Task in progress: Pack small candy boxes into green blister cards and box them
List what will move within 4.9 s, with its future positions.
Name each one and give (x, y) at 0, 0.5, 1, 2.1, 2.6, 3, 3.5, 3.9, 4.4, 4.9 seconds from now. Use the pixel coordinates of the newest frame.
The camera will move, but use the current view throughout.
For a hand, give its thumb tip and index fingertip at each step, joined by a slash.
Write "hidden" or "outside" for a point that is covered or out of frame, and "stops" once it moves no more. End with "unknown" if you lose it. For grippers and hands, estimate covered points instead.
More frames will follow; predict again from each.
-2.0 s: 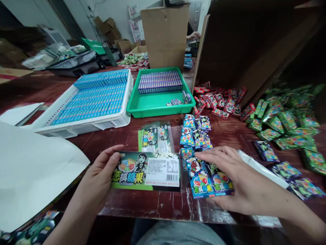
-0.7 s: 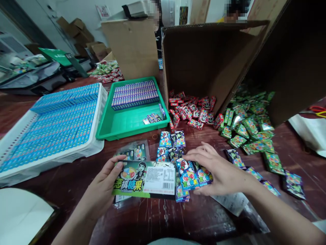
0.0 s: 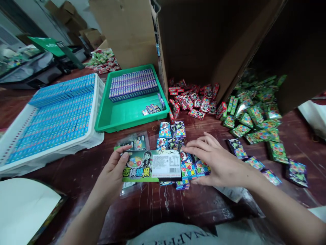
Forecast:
green printed card in clear sleeve: (151, 166) (153, 164) (153, 168) (150, 221) (153, 218) (156, 218) (164, 211) (168, 209) (173, 206) (173, 205)
pair of blue and purple candy boxes: (195, 165) (201, 161) (199, 169) (193, 237) (194, 224) (207, 224) (204, 228) (204, 218) hidden hidden
left hand: (131, 153)/(130, 147) (138, 153)/(135, 146) (132, 157)/(130, 149) outside/(168, 211) outside/(175, 209) outside/(177, 210) outside/(187, 207) (189, 235)/(191, 200) (194, 230)/(206, 201) (206, 118)/(207, 114)
right hand: (194, 182)/(182, 151) (201, 180)/(189, 146) (197, 184)/(190, 153) outside/(182, 221) (197, 244)/(188, 214) (207, 241)/(197, 212) outside/(197, 209) outside/(203, 207) outside/(213, 204) (266, 140)/(256, 127)

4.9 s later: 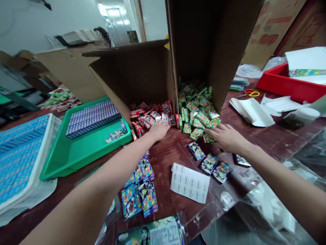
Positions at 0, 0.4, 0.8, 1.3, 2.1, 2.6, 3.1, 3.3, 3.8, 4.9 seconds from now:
green printed card in clear sleeve: (152, 236) (152, 236) (152, 236) (152, 236) (156, 240) (160, 244) (161, 238) (165, 238) (166, 232) (180, 211)
red candy box: hidden hidden (199, 200) (197, 203) (196, 239) (197, 235) (195, 220) (199, 235) hidden hidden
green candy box: (209, 135) (202, 190) (209, 190) (211, 202) (211, 231) (211, 228) (209, 218) (211, 231) (198, 220) (192, 153)
left hand: (168, 132)/(168, 128) (174, 127)/(173, 121) (205, 197)/(196, 186) (202, 215)/(197, 175) outside/(176, 218) outside/(182, 215) outside/(180, 210) outside/(186, 213) outside/(186, 204) (179, 171)/(177, 166)
right hand: (212, 139)/(203, 130) (200, 203)/(195, 182) (213, 215)/(204, 178) (210, 227)/(197, 179) outside/(187, 210) outside/(190, 220) (208, 243)/(190, 205) outside/(189, 221) (212, 242)/(191, 203) (202, 168)/(183, 139)

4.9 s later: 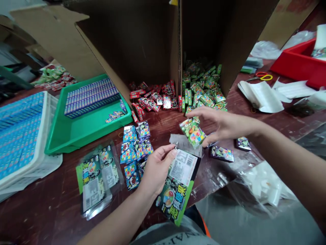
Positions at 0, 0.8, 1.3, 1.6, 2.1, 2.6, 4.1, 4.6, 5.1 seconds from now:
green printed card in clear sleeve: (177, 185) (163, 196) (159, 203) (159, 201) (164, 197) (172, 193) (171, 196) (169, 199) (154, 215)
white sticker sheet: (184, 144) (184, 144) (184, 144) (184, 144) (184, 144) (187, 145) (189, 153) (187, 156) (187, 156)
left hand: (179, 150)/(177, 146) (161, 177)/(163, 166) (158, 177)/(162, 176) (161, 178)/(163, 177) (169, 173)/(169, 175) (185, 167)/(184, 169) (182, 166)/(184, 167) (176, 175)/(178, 172) (169, 192)/(163, 180)
right hand: (203, 147)/(185, 118) (179, 181)/(174, 174) (174, 183)/(167, 172) (173, 183)/(168, 179) (179, 175)/(176, 177) (174, 136)/(173, 134) (183, 140)/(179, 126) (180, 176)/(174, 152) (169, 183)/(166, 154)

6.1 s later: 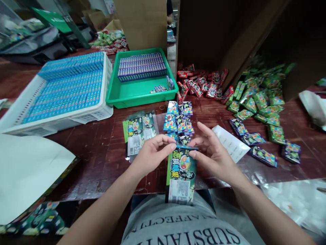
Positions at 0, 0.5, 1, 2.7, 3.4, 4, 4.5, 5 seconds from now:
green printed card in clear sleeve: (182, 174) (187, 179) (181, 184) (98, 159) stops
green printed card in clear sleeve: (134, 137) (134, 137) (134, 137) (162, 191) (164, 184) (160, 174) (165, 179) (169, 184)
left hand: (175, 145)/(174, 143) (183, 156)/(185, 158) (179, 161)/(185, 161) (163, 216)/(166, 193) (166, 180)/(166, 164) (152, 157)/(151, 150) (149, 154)/(154, 149) (159, 156)/(159, 155)
right hand: (193, 153)/(198, 125) (203, 151)/(204, 154) (194, 163)/(190, 161) unknown

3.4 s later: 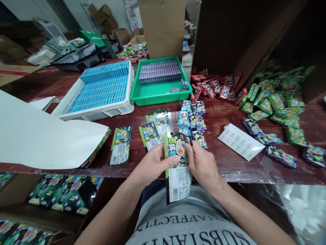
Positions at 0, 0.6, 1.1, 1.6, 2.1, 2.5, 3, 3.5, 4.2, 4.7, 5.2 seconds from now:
green printed card in clear sleeve: (178, 167) (173, 157) (178, 158) (182, 161) (184, 168) (174, 167) (161, 169) (150, 172) (139, 183) (140, 162) (144, 170)
pair of blue and purple candy boxes: (194, 139) (194, 139) (194, 139) (194, 139) (194, 139) (192, 138) (194, 138) (185, 161) (187, 164) (182, 169) (188, 171)
left hand: (182, 157)/(181, 147) (169, 141)/(168, 137) (167, 137)/(171, 134) (177, 137)/(176, 137) (180, 145)/(181, 145) (180, 142)/(173, 143) (158, 142)/(158, 147) (143, 148)/(142, 154) (130, 157)/(130, 162) (122, 149)/(122, 154) (131, 152)/(129, 156)
right hand: (186, 146)/(185, 151) (183, 153)/(182, 141) (186, 137)/(183, 134) (188, 135)/(189, 137) (197, 142)/(190, 142) (188, 150)/(184, 132) (191, 144)/(189, 127) (180, 155)/(191, 153) (199, 160)/(176, 155) (183, 183)/(175, 160) (190, 185)/(179, 162)

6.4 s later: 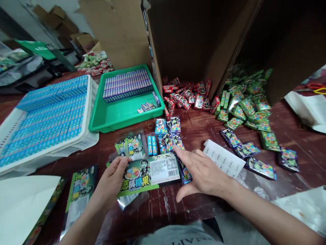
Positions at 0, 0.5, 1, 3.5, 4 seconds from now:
green printed card in clear sleeve: (150, 173) (157, 160) (160, 151) hidden hidden
pair of blue and purple candy boxes: (183, 168) (186, 148) (189, 146) hidden hidden
left hand: (131, 156)/(131, 162) (137, 146)/(137, 149) (137, 136)/(137, 143) unknown
right hand: (180, 205)/(179, 151) (192, 151)/(185, 129) (191, 137)/(187, 133) (215, 116)/(210, 109) (208, 134)/(198, 116)

